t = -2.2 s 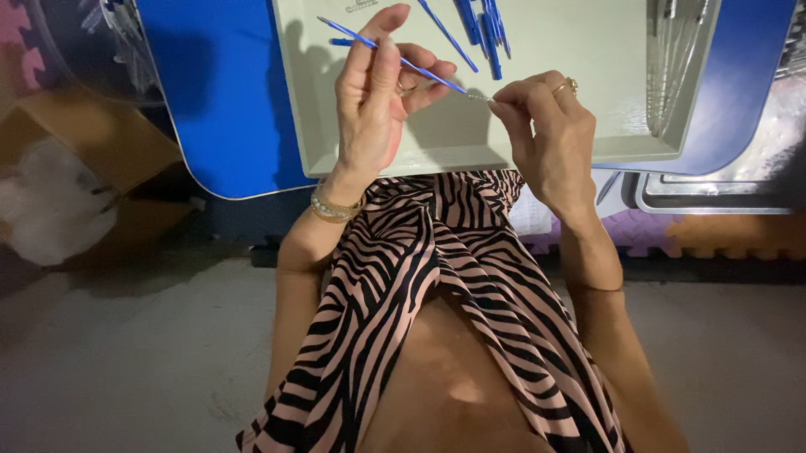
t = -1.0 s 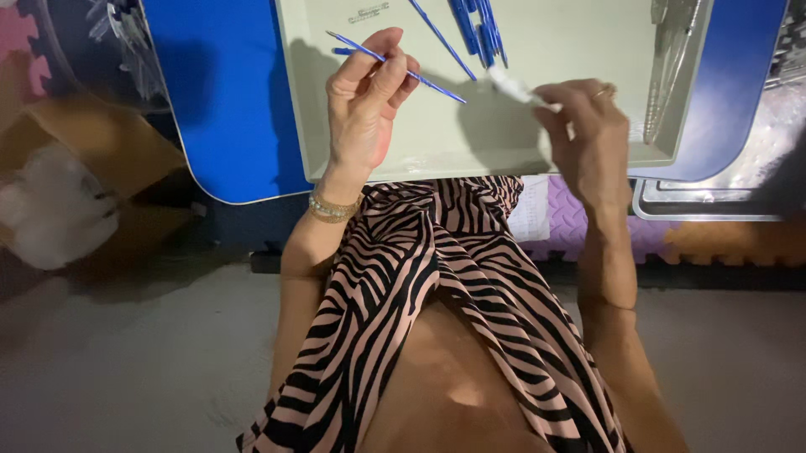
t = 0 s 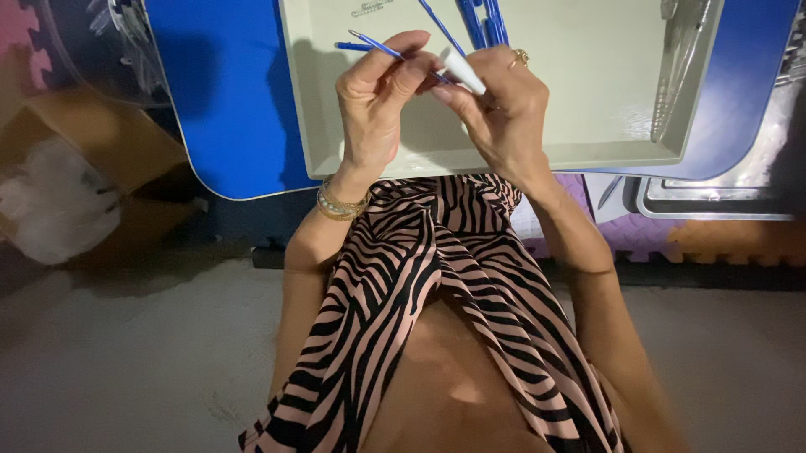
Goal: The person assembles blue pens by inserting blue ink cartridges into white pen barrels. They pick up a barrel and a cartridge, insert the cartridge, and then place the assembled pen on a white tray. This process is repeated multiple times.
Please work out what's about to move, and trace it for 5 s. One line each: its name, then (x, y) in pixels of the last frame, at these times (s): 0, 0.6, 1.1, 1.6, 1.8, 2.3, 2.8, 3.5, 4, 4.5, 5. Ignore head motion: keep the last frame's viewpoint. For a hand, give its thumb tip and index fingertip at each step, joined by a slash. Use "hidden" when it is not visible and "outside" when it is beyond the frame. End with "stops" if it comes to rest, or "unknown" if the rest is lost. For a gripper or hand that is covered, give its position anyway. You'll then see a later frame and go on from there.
blue ink cartridge: (403, 58) (418, 122) (407, 147) (368, 59) (375, 64) (363, 61) (357, 60) (360, 59) (355, 68) (376, 94) (380, 109)
clear pen barrel with white clip: (476, 84) (517, 88) (527, 78) (490, 116) (487, 116) (496, 117) (492, 106) (454, 117) (384, 96) (361, 81) (373, 74)
small metal spring: hidden hidden hidden (453, 110) (446, 113) (425, 96) (418, 92) (404, 88) hidden hidden hidden
left hand: (426, 66)/(427, 39) (389, 130)/(423, 121) (412, 155)/(429, 119) (376, 61)/(368, 34) (387, 69)/(380, 43) (372, 63)/(364, 37) (371, 67)/(363, 35) (374, 68)/(370, 38) (387, 84)/(364, 33) (345, 64)/(321, 19) (359, 46)/(366, 3)
right hand: (441, 88)/(450, 75) (482, 84)/(481, 85) (491, 85)/(496, 77) (453, 118)/(462, 121) (449, 119)/(460, 124) (459, 116)/(464, 121) (470, 124)/(472, 98) (446, 130)/(446, 99) (391, 121)/(400, 98) (488, 31)/(492, 17) (510, 27)/(517, 23)

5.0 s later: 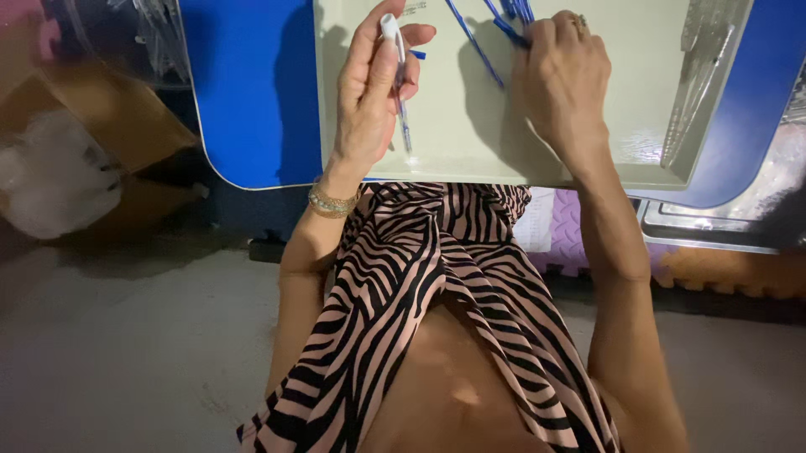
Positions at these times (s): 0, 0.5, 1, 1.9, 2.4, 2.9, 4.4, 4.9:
clear pen barrel with white clip: (399, 76) (431, 65) (450, 78) (474, 97) (474, 101) (475, 105) hidden hidden
blue pen plunger: (513, 33) (474, 72) (477, 99) (536, 48) (527, 65) (521, 77) hidden hidden
blue ink cartridge: (474, 42) (474, 42) (474, 42) (474, 42) (474, 42) (474, 42) (464, 34) (439, 86)
left hand: (389, 47)/(400, 6) (456, 66)/(458, 36) (478, 80)/(486, 59) (487, 115)/(497, 70) (487, 116)/(502, 72) (486, 121)/(503, 80) outside (423, 81)/(432, 73)
right hand: (531, 42)/(538, 39) (483, 90)/(492, 78) (478, 108)/(488, 76) (529, 58)/(547, 18) (540, 49)/(544, 36) (517, 71)/(540, 58) (504, 78)/(492, 57) (473, 90)/(461, 82)

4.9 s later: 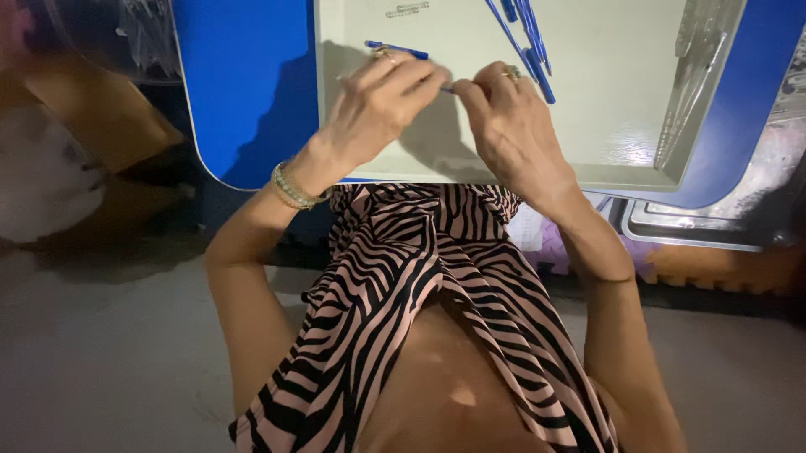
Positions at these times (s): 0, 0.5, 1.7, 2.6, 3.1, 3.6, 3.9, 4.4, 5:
blue ink cartridge: (445, 88) (323, 6) (386, 28) (396, 39) (383, 40) (416, 32) (411, 33) (429, 42) (457, 103)
clear pen barrel with white clip: hidden hidden hidden hidden (686, 71) (510, 112) (507, 114) (487, 115) (455, 70)
small metal spring: (402, 14) hidden (447, 67) (448, 77) (432, 76) (458, 73) (453, 72) (460, 79) hidden
left hand: (428, 82)/(438, 75) outside (387, 30)/(393, 18) (410, 52)/(418, 39) (398, 48)/(401, 35) (425, 39)/(428, 28) (419, 39)/(422, 26) (447, 55)/(450, 35) (460, 76)/(464, 26)
right hand: (478, 93)/(466, 84) (444, 21)/(453, 22) (454, 73)/(451, 71) (453, 83)/(462, 79) (658, 108)/(703, 96) (521, 129)/(528, 115) (517, 127)/(523, 111) (496, 124)/(498, 111) (510, 21)/(515, 19)

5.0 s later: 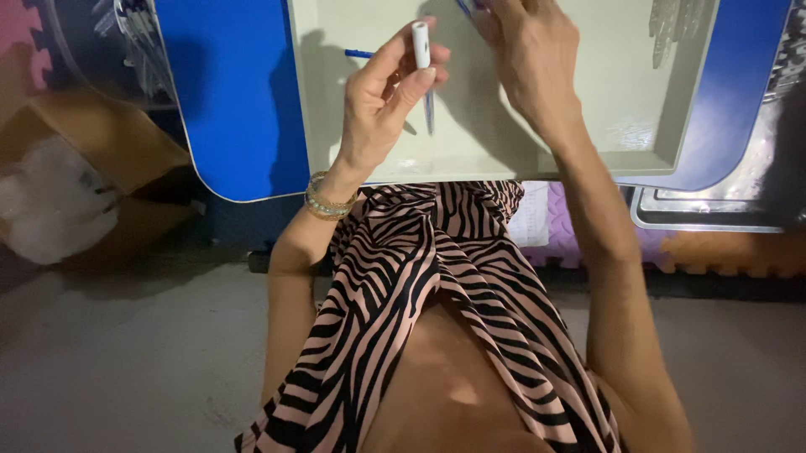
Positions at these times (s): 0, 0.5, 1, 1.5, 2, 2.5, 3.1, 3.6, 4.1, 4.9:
clear pen barrel with white clip: (424, 69) (414, 64) (415, 61) (415, 82) (439, 79) (440, 87) (440, 94) (436, 89) (433, 85) (442, 96)
blue pen plunger: hidden (488, 7) (442, 36) (461, 55) (482, 41) (489, 43) (474, 54) (473, 51) (450, 63) (465, 73)
left hand: (430, 74)/(429, 25) (422, 72)/(428, 29) (444, 63)/(451, 44) (453, 83)/(456, 71) (448, 88)/(464, 51) (448, 98)/(461, 54) (444, 104)/(458, 59) (445, 101)/(452, 61) (434, 95)/(451, 59) (443, 97)/(467, 83)
right hand: (485, 16)/(491, 14) (517, 32)/(509, 12) (454, 67)/(459, 55) (467, 23)/(467, 39) outside/(510, 20) (496, 23)/(505, 30) (470, 45)/(487, 32) (466, 39)/(496, 32) (451, 73)/(448, 51) (461, 66)/(468, 73)

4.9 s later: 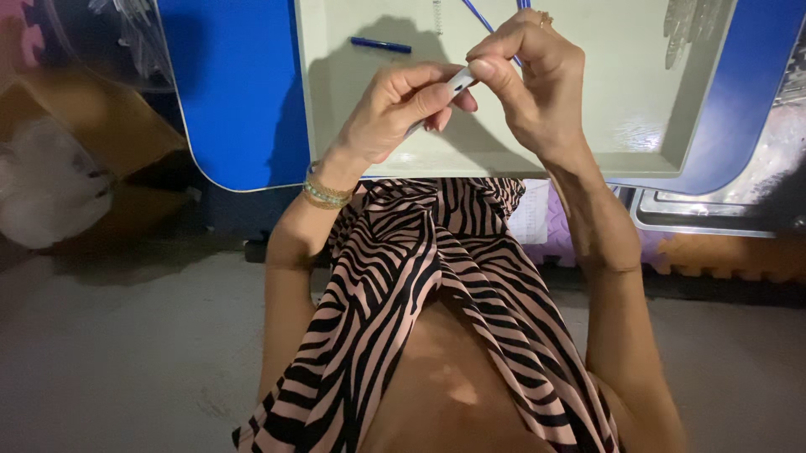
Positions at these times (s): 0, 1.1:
right hand: (473, 59)/(479, 67) (482, 52)/(472, 49)

